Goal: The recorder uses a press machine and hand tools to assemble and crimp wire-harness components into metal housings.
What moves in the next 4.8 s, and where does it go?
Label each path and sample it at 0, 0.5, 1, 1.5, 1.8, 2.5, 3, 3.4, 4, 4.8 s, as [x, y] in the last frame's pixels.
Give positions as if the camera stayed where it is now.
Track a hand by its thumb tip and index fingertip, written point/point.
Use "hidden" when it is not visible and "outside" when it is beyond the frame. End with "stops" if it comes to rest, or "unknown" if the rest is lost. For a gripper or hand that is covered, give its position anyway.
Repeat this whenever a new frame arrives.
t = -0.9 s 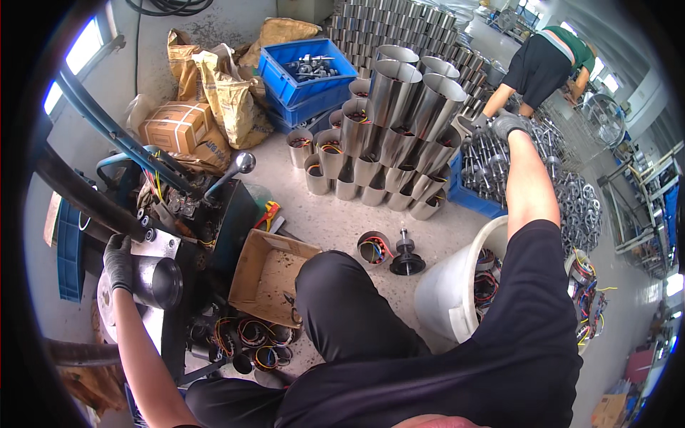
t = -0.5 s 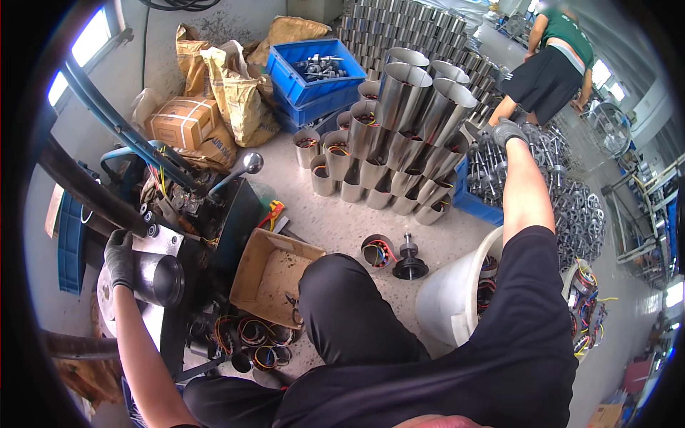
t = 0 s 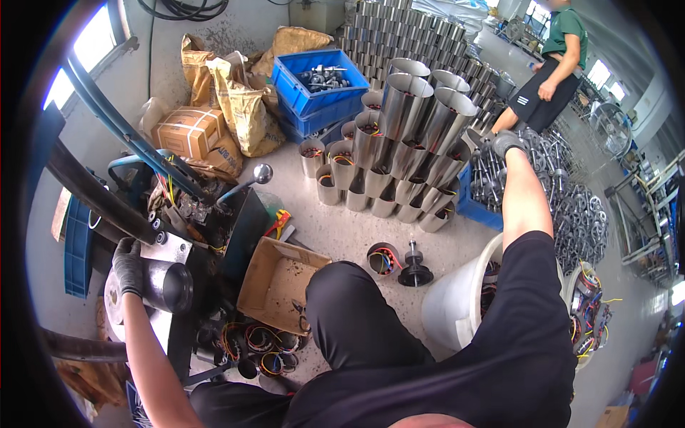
steel cylinder with black end cap: [164, 285] [170, 272] [171, 269] [157, 293] [161, 285] [164, 283] [165, 280] stops
right hand: [498, 144]/[499, 142] [487, 144]/[489, 139] [405, 237]/[411, 236] [385, 242]/[392, 240] [486, 134]/[494, 130] [399, 238]/[410, 245] [368, 258]/[382, 238] [369, 257]/[381, 239] [375, 251]/[386, 234] [391, 266]/[396, 266]

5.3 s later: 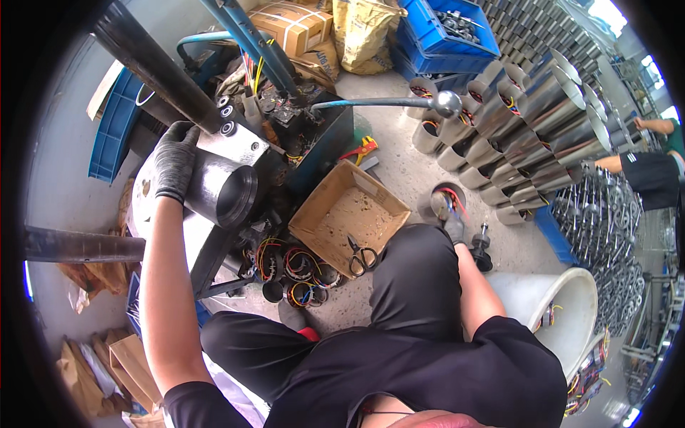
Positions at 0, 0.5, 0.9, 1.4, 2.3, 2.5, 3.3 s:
steel cylinder with black end cap: [219, 189] [208, 202] [209, 200] [216, 192] [178, 177] [127, 184] [124, 185]
open steel housing with colored wires: [447, 201] [409, 82] [433, 77] [423, 86] hidden hidden hidden
left hand: [189, 134]/[186, 132] [186, 138]/[183, 139] [184, 143]/[180, 139] [183, 138]/[179, 132] [158, 185]/[183, 172] [127, 202]/[150, 170] [149, 184]/[154, 181]
right hand: [436, 212]/[434, 212] [419, 90]/[416, 94] [423, 77]/[417, 81] [339, 189]/[340, 187] [186, 193]/[179, 178] [135, 221]/[131, 202] [106, 186]/[95, 185]

